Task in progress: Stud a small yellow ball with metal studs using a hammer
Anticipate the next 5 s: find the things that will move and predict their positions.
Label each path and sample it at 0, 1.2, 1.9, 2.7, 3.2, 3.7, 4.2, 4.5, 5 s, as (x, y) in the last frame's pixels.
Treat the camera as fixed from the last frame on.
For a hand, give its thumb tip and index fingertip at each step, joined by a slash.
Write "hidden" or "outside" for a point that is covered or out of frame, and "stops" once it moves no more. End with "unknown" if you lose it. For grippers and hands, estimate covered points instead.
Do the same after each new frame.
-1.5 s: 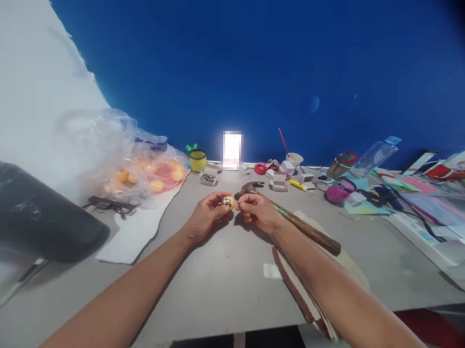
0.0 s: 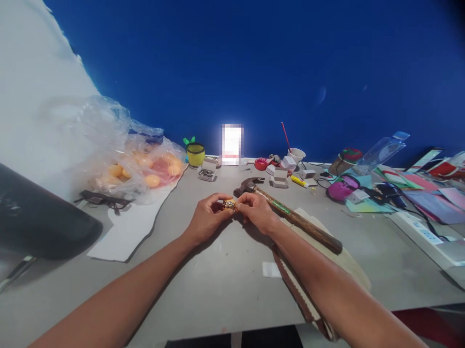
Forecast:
small yellow studded ball: (230, 205) (217, 199) (214, 196) (217, 198) (215, 200) (217, 200) (218, 200) (215, 194) (222, 197)
claw hammer with wooden handle: (288, 213) (290, 210) (274, 204) (289, 213) (291, 224) (292, 219) stops
left hand: (237, 211)/(232, 202) (226, 203)/(222, 191) (222, 203)/(225, 193) (225, 204)/(223, 190) (222, 205)/(219, 198) (223, 206)/(220, 199) (223, 205)/(223, 197) (219, 199)/(220, 186) (229, 203)/(226, 190)
right hand: (232, 206)/(237, 207) (258, 194)/(262, 191) (248, 193)/(247, 190) (260, 194)/(258, 186) (250, 191)/(249, 192) (201, 175)/(199, 176) (203, 169)/(203, 170) (221, 179)/(226, 180) (239, 197)/(244, 199)

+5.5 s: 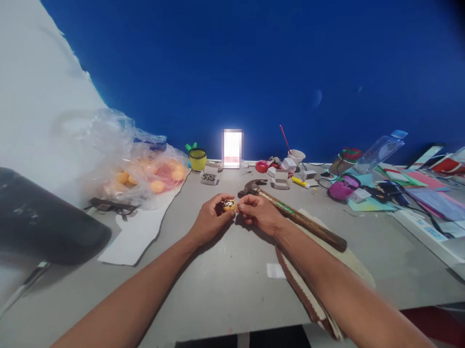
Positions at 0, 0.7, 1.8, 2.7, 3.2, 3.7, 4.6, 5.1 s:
claw hammer with wooden handle: (291, 213) (291, 213) (291, 213) (291, 213) (291, 213) (291, 213) (279, 198) (278, 201)
left hand: (237, 212)/(234, 200) (240, 216)/(236, 203) (239, 218)/(235, 207) (241, 217)/(235, 205) (241, 216)/(237, 205) (233, 207)/(233, 196) (228, 209)/(229, 198) (229, 211)/(230, 199)
right hand: (237, 206)/(241, 208) (237, 209)/(241, 208) (236, 212)/(239, 212) (236, 208)/(243, 211) (235, 207)/(242, 212) (259, 196)/(264, 193) (253, 190)/(254, 183) (251, 191)/(252, 189)

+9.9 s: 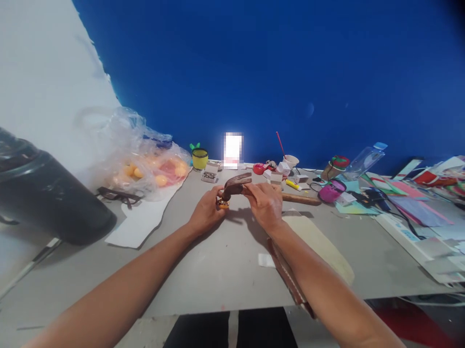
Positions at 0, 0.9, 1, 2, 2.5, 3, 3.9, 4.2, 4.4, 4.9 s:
claw hammer with wooden handle: (270, 194) (269, 195) (271, 195) (272, 194) (285, 208) (285, 211) stops
small metal stud: hidden hidden hidden hidden hidden hidden hidden hidden (212, 168) (229, 192)
left hand: (225, 207)/(228, 191) (227, 207)/(224, 186) (226, 207)/(225, 186) (228, 200)/(221, 186) (229, 202)/(228, 190) (229, 209)/(229, 203) (231, 207)/(229, 208) (231, 207)/(228, 209) (232, 205)/(228, 207) (231, 197)/(228, 200)
right hand: (247, 189)/(246, 187) (247, 190)/(245, 184) (247, 190)/(245, 185) (250, 189)/(248, 179) (259, 194)/(258, 188) (250, 189)/(250, 188) (213, 174)/(211, 174) (211, 170)/(208, 171) (213, 169)/(211, 169) (227, 194)/(231, 191)

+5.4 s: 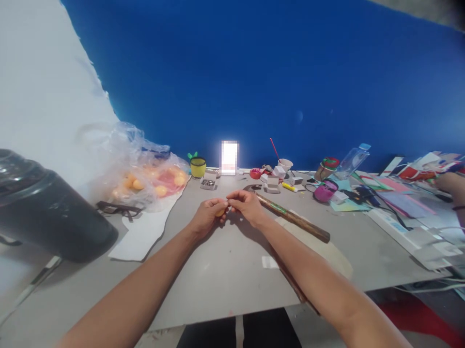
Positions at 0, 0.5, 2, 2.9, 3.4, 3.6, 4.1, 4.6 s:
left hand: (231, 203)/(228, 210) (229, 201)/(227, 209) (233, 213)/(229, 206) (233, 213)/(234, 205) stops
right hand: (227, 201)/(227, 199) (230, 205)/(227, 205) (230, 207)/(232, 206) (229, 207)/(233, 207) (228, 210)/(232, 209) (227, 210)/(232, 210) stops

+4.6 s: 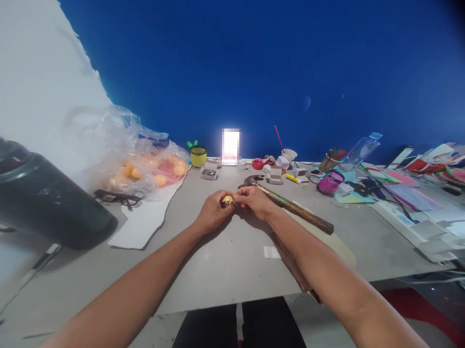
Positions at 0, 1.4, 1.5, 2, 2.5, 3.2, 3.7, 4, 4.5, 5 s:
small yellow studded ball: (227, 200) (227, 202) (227, 202) (228, 199) (227, 197) (219, 194) (219, 192) (220, 193) (220, 192) (230, 198)
left hand: (232, 206)/(235, 202) (231, 207)/(236, 201) (232, 208)/(237, 200) (236, 207)/(239, 196) (234, 198)/(236, 192) (220, 183)/(225, 187) (227, 198)/(227, 191) (227, 201)/(228, 190) (227, 203)/(228, 190) (238, 206)/(235, 202)
right hand: (229, 199)/(236, 202) (230, 202)/(233, 203) (230, 202)/(233, 202) (228, 198)/(235, 199) (235, 188)/(240, 194) (235, 202)/(237, 203) (235, 196)/(237, 197) (240, 199)/(239, 199) (261, 213)/(260, 212) (241, 197)/(239, 189)

